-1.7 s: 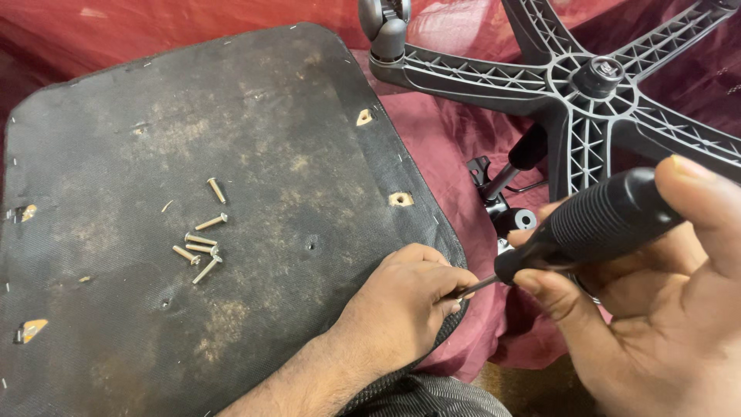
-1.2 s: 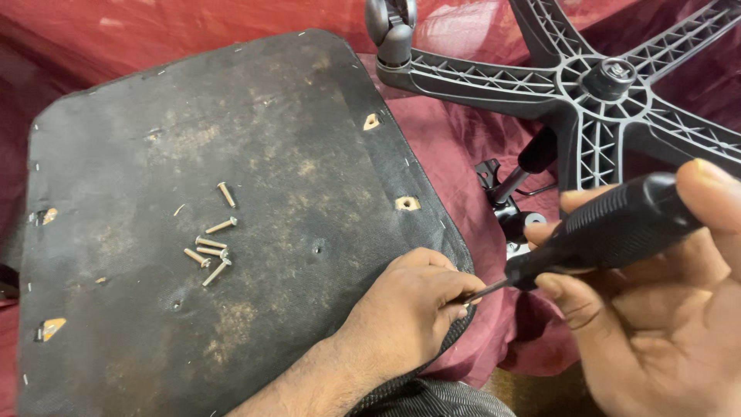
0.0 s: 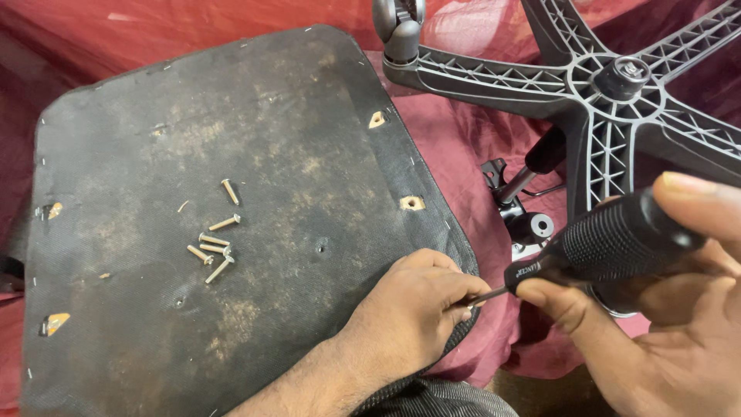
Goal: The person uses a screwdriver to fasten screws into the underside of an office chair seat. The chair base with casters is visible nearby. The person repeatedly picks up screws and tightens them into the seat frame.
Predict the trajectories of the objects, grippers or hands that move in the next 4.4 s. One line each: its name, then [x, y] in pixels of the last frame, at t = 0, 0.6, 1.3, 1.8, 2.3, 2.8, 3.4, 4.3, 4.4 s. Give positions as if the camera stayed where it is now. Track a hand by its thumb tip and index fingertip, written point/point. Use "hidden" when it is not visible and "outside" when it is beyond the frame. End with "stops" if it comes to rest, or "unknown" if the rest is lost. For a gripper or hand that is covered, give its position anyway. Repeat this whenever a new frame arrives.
black-handled screwdriver: [591, 248] [600, 246] [606, 234] [602, 235] [594, 235] [586, 253] [587, 225] [591, 251] [595, 243]
right hand: [539, 278]/[615, 189] [549, 286]/[684, 170] [570, 281]/[684, 175] [562, 286]/[610, 205] [555, 282]/[595, 215] [540, 294]/[574, 230] [540, 283]/[562, 225] [531, 289]/[590, 217] [539, 295]/[615, 209]

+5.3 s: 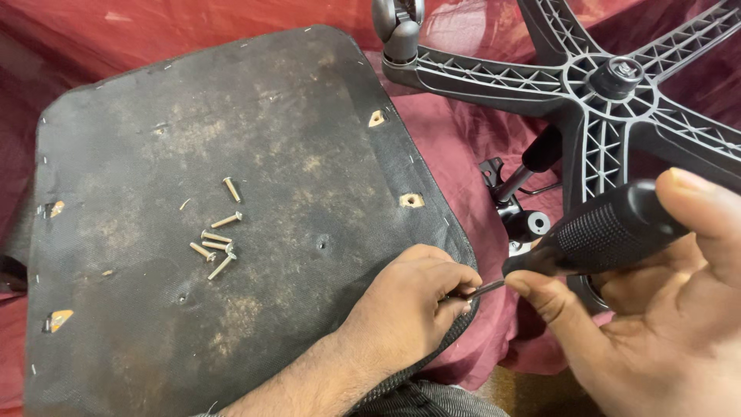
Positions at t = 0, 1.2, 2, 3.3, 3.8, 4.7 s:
black-handled screwdriver: [582, 240] [576, 225] [597, 241] [551, 257] [553, 241] [547, 241]
right hand: [530, 276]/[669, 177] [534, 270]/[578, 199] [567, 289]/[657, 190] [511, 284]/[555, 213] [528, 283]/[620, 190] [515, 276]/[629, 186]

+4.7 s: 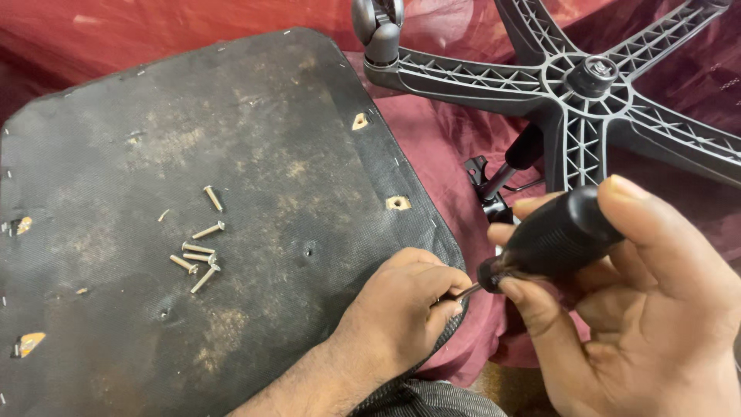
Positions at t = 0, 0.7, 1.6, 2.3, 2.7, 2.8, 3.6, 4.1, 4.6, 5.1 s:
black-handled screwdriver: [546, 242] [549, 234] [559, 253] [570, 247] [573, 238] [577, 242] [563, 242] [568, 248] [556, 245] [556, 225]
silver screw: [457, 299] [460, 299] [464, 293] [466, 296] [466, 298] [469, 296] [476, 305] [468, 299] [464, 300] [460, 293]
right hand: [514, 277]/[627, 187] [503, 273]/[623, 180] [523, 272]/[641, 181] [537, 292]/[642, 192] [530, 274]/[649, 170] [530, 288]/[653, 185] [525, 276]/[644, 201] [537, 277]/[648, 190] [509, 282]/[628, 187] [513, 263]/[612, 167]

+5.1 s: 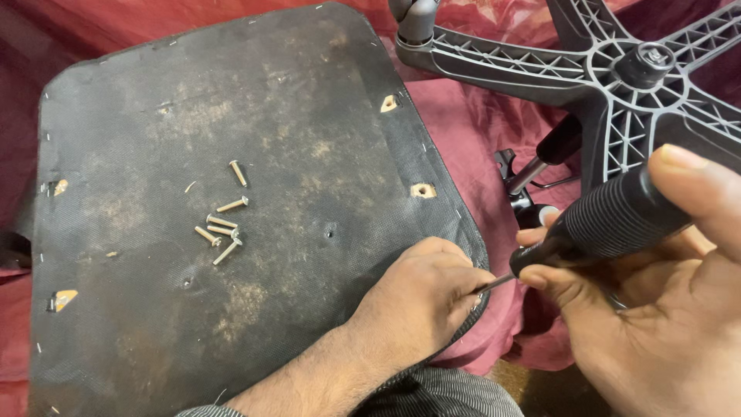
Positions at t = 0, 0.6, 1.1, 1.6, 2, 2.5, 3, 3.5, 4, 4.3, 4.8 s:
black-handled screwdriver: [591, 228] [588, 244] [582, 245] [575, 241] [568, 289] [631, 238] [679, 192] [586, 96] [488, 53] [473, 70] [439, 64]
silver screw: [478, 292] [476, 293] [472, 290] [459, 304] stops
silver screw: [227, 251] [227, 251] [227, 251] [225, 250] [224, 249] [270, 265] [386, 170] [406, 188] [400, 183] stops
left hand: [478, 305]/[492, 286] [476, 308]/[494, 290] [473, 303]/[490, 286] [254, 267]/[242, 233] [229, 264]/[219, 242] [259, 273]/[273, 245] [387, 180]/[382, 168] [409, 196]/[406, 179] [411, 200]/[407, 184] [411, 199]/[406, 188] [414, 201]/[403, 193]
right hand: [537, 265]/[665, 169] [545, 265]/[574, 212] [532, 267]/[620, 194] [554, 255]/[587, 207] [545, 306]/[585, 246] [580, 264]/[637, 195] [636, 196]/[668, 148] [588, 109]/[605, 36] [463, 99]/outside [451, 117]/outside [437, 98]/outside

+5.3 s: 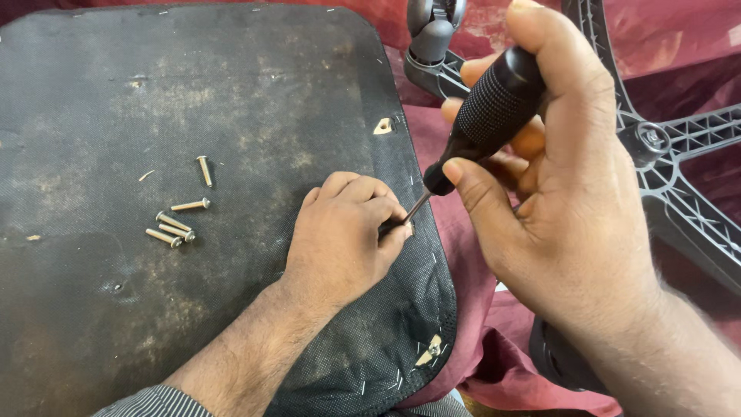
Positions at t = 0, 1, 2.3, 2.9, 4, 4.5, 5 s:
black-handled screwdriver: [477, 127] [484, 120] [495, 131] [485, 130] [533, 141] [512, 133] [500, 135]
silver screw: [404, 224] [410, 221] [409, 220] [415, 221] [440, 220] [426, 216] [416, 219]
left hand: [404, 234]/[395, 224] [405, 230]/[398, 224] [412, 229]/[408, 221] [417, 231]/[404, 219] [415, 232]/[414, 216] [431, 227]/[409, 220] [413, 225]/[419, 219]
right hand: [448, 163]/[532, 29] [464, 159]/[553, 28] [461, 159]/[547, 44] [437, 177]/[527, 54] [470, 170]/[558, 58] [455, 178]/[549, 59] [449, 174]/[533, 60]

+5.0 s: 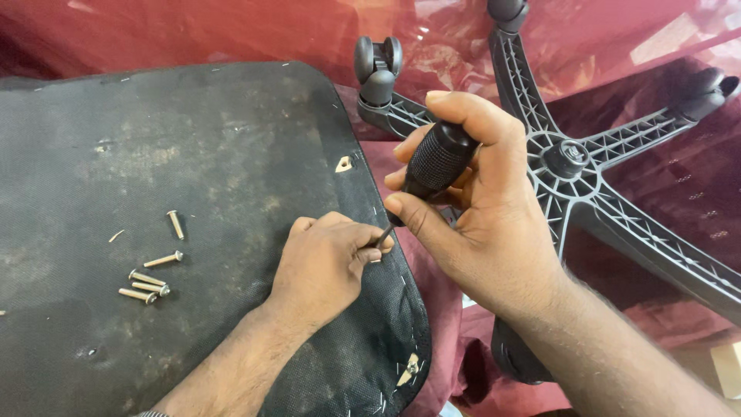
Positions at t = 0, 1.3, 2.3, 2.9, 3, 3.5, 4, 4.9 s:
black-handled screwdriver: [430, 169] [413, 162] [420, 152] [420, 155] [420, 159] [427, 153] [423, 151] [408, 151]
left hand: [378, 252]/[384, 245] [366, 249]/[373, 224] [378, 259]/[375, 240] stops
right hand: [395, 205]/[443, 108] [411, 183]/[444, 86] [424, 193]/[458, 89] [412, 195]/[459, 89] [402, 193]/[452, 81] [411, 195]/[447, 77] [406, 197]/[452, 81] [396, 193]/[434, 76]

